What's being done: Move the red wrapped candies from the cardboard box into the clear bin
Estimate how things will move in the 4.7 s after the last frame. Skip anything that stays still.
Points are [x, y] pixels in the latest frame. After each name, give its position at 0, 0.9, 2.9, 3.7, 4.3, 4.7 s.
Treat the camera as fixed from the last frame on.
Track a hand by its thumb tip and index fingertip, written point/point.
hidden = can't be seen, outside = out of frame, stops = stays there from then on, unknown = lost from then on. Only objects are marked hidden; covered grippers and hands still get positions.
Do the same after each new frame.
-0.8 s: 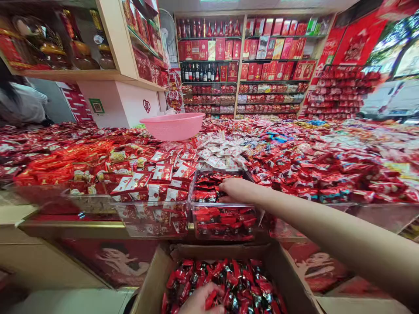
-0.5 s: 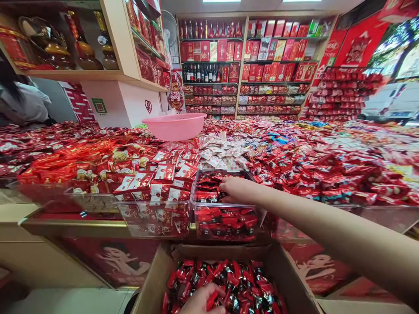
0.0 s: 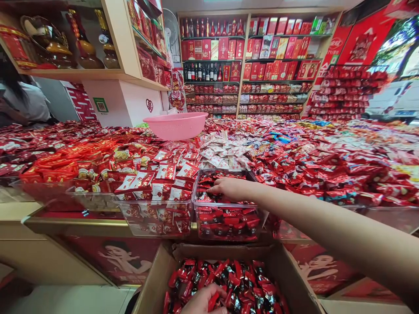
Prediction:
red and black wrapped candy: [218, 291] [230, 269] hidden hidden hidden hidden
right hand: [221, 195]/[207, 193] [241, 270]/[238, 266] [246, 172]/[243, 172] outside [239, 281]/[240, 264] [237, 277]/[238, 277]

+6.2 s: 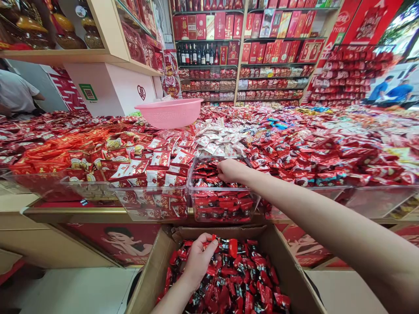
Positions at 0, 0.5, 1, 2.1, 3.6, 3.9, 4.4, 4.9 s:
red and black wrapped candy: [213, 238] [213, 239] [214, 238] [215, 239] [208, 258] [207, 258] [208, 256] [200, 234]
left hand: [218, 239]/[216, 243] [217, 242]/[217, 246] [217, 240]/[217, 244] [218, 240]/[218, 244] [217, 251]/[214, 251] [217, 253]/[216, 254] [217, 254]/[216, 250] [205, 237]/[196, 218]
right hand: [221, 174]/[221, 174] [218, 186]/[218, 184] [232, 187]/[230, 188] [224, 192]/[229, 194] [212, 174]/[211, 167] [217, 177]/[217, 174] [212, 183]/[215, 182] [212, 215]/[210, 214]

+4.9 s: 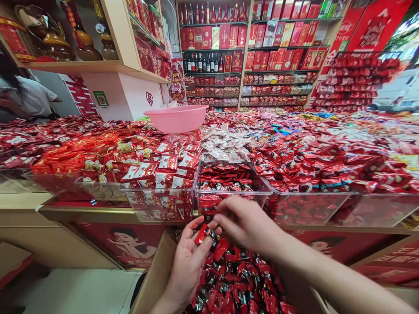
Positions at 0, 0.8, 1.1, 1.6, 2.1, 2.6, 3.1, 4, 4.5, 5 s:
red and black wrapped candy: [206, 235] [221, 226] [221, 210] [227, 181] hidden hidden hidden hidden hidden hidden
left hand: [210, 238]/[202, 220] [216, 232]/[211, 233] [207, 233]/[211, 229] [228, 261]/[228, 260] [228, 266]/[229, 265] [229, 271]/[230, 268] [232, 280]/[233, 277] [229, 287]/[232, 280] [223, 311]/[225, 285] outside
right hand: [218, 216]/[216, 215] [225, 241]/[219, 234] [228, 218]/[226, 219] [232, 186]/[230, 184] [240, 185]/[235, 187] [244, 185]/[243, 181] [241, 184]/[237, 185] [241, 192]/[230, 184] [236, 179]/[237, 176] outside/[230, 290]

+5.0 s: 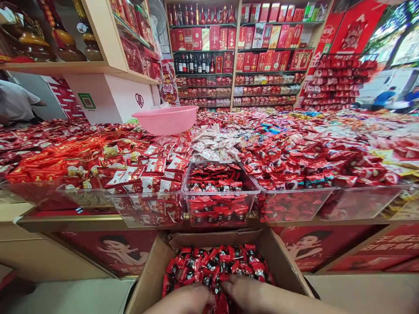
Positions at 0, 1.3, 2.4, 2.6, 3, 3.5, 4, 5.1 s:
red and black wrapped candy: hidden [220, 255] [200, 166] [202, 169] hidden hidden hidden hidden
red and black wrapped candy: hidden hidden hidden hidden hidden [215, 247] [214, 246] [193, 167]
left hand: outside [214, 263]/[216, 256] [200, 254]/[200, 259] [198, 251]/[199, 258] [199, 251]/[200, 257] [209, 239]/[209, 240] [205, 243]/[205, 248] [197, 245]/[197, 249]
right hand: outside/[223, 292] [222, 268]/[225, 259] [200, 165]/[201, 165] [202, 169]/[203, 169] [203, 159]/[200, 158] [213, 257]/[216, 251] [220, 255]/[219, 238] [196, 171]/[195, 168]

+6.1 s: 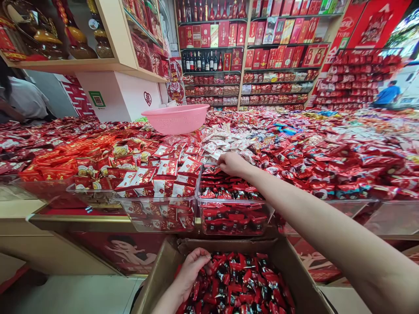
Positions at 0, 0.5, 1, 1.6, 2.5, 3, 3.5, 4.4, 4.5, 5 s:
red and black wrapped candy: hidden hidden hidden hidden [216, 265] [252, 254] [240, 251] [258, 213] [254, 175] hidden
left hand: [210, 255]/[210, 259] [209, 256]/[208, 259] [208, 257]/[209, 261] [208, 258]/[209, 261] [215, 268]/[214, 259] [255, 263]/[245, 237] [230, 248]/[238, 231] [229, 265]/[230, 255] [225, 268]/[228, 261] [220, 284]/[224, 281]
right hand: [222, 165]/[217, 166] [219, 168]/[220, 169] [226, 174]/[222, 170] [228, 172]/[223, 172] [222, 200]/[217, 200] [256, 239]/[251, 238] [257, 261]/[246, 253] [271, 228]/[258, 215] [261, 184]/[254, 181] [243, 169]/[241, 168]

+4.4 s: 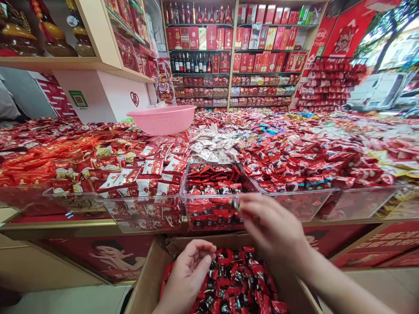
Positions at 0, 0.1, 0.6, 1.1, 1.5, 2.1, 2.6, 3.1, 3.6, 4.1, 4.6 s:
red and black wrapped candy: [235, 206] [233, 172] hidden hidden hidden hidden hidden hidden hidden hidden hidden
red and black wrapped candy: hidden hidden hidden hidden hidden hidden hidden [225, 260] [224, 253] [220, 252] [222, 181]
red and black wrapped candy: hidden hidden hidden hidden hidden hidden hidden [215, 267] [212, 269] [206, 267] [206, 263]
left hand: [212, 258]/[214, 248] [210, 262]/[213, 255] [207, 279]/[211, 276] [206, 282]/[210, 279] [206, 289]/[209, 284] unknown
right hand: [246, 218]/[234, 207] [239, 180]/[233, 177] [227, 167]/[226, 167] [214, 166]/[215, 168] [212, 172]/[214, 175] [220, 273]/[218, 274] [240, 303]/[229, 300] [226, 252]/[223, 244] [225, 256]/[229, 258] [224, 279]/[213, 270] [232, 191]/[229, 191]

